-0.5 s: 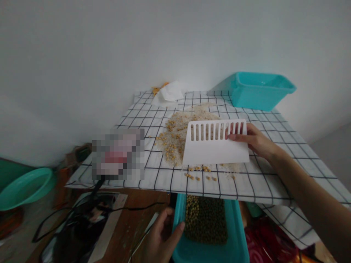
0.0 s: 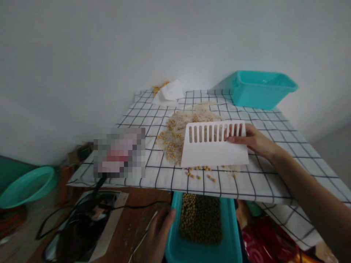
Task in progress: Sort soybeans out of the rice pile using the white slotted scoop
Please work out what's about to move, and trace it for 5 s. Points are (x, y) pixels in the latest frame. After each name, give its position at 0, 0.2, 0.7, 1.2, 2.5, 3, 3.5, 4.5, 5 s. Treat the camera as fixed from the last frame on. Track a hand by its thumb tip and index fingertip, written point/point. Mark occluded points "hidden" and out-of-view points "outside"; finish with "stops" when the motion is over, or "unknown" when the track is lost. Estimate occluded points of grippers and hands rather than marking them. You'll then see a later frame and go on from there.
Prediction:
white slotted scoop: (215, 145) (214, 145) (216, 148) (217, 142) (213, 148) (212, 150) (209, 153) (211, 155) (211, 159)
teal tub of green beans and soybeans: (203, 228) (203, 228) (202, 228) (202, 226) hidden (216, 229) (212, 228) hidden hidden
small bunch of yellow soybeans: (200, 172) (200, 172) (200, 176) (201, 176) (201, 176) (200, 177) (201, 178) (201, 180) (201, 183)
right hand: (226, 141)/(224, 137) (225, 143)/(222, 139) (227, 139)/(228, 144) (232, 131)/(231, 135) (228, 140)/(226, 141) (227, 145)/(224, 142) (226, 153)/(222, 144) (227, 154)/(223, 144) (227, 156)/(222, 146)

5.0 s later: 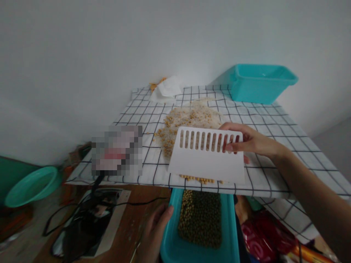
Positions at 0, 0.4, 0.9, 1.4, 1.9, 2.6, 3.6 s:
white slotted scoop: (208, 155) (208, 160) (214, 127) (224, 115) (212, 134) (212, 137) (215, 145)
teal tub of green beans and soybeans: hidden (200, 225) (194, 224) (199, 220) (192, 219) (184, 220) (182, 221)
small bunch of yellow soybeans: (199, 179) (196, 187) hidden hidden hidden hidden hidden
right hand: (223, 152)/(220, 142) (225, 156)/(219, 145) (232, 123)/(234, 118) (236, 114)/(240, 109) (223, 129)/(222, 124) (225, 132)/(224, 128) (228, 136)/(229, 133)

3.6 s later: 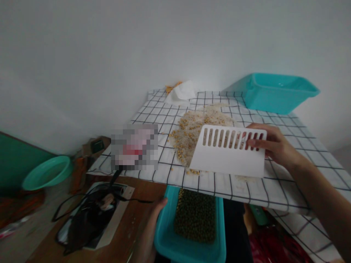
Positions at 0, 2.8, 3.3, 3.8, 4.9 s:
white slotted scoop: (230, 150) (229, 158) (228, 154) (225, 160) (207, 152)
teal tub of green beans and soybeans: (191, 224) hidden hidden (192, 224) (176, 219)
right hand: (245, 143)/(245, 141) (241, 148)/(241, 148) (242, 144)/(242, 146) (238, 151)/(239, 151) (216, 144)/(218, 140)

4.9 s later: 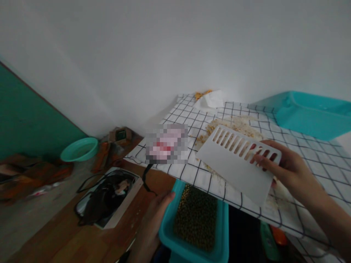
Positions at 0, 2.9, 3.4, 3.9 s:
white slotted scoop: (239, 162) (191, 140) (223, 143) (245, 145)
teal tub of green beans and soybeans: (195, 221) hidden hidden (218, 223)
pile of rice mixed with soybeans: (230, 130) (239, 148) (254, 147) (227, 149)
right hand: (252, 157)/(251, 153) (200, 162)/(190, 155) (232, 150)/(228, 143) (259, 147)/(258, 142)

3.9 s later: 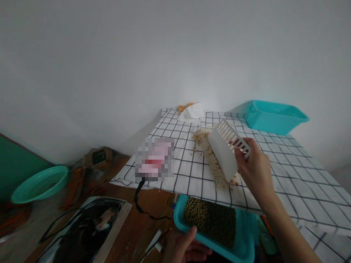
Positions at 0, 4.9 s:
white slotted scoop: (227, 149) (253, 198)
pile of rice mixed with soybeans: (213, 155) (220, 148)
right hand: (237, 149)/(236, 145) (270, 195)/(273, 191)

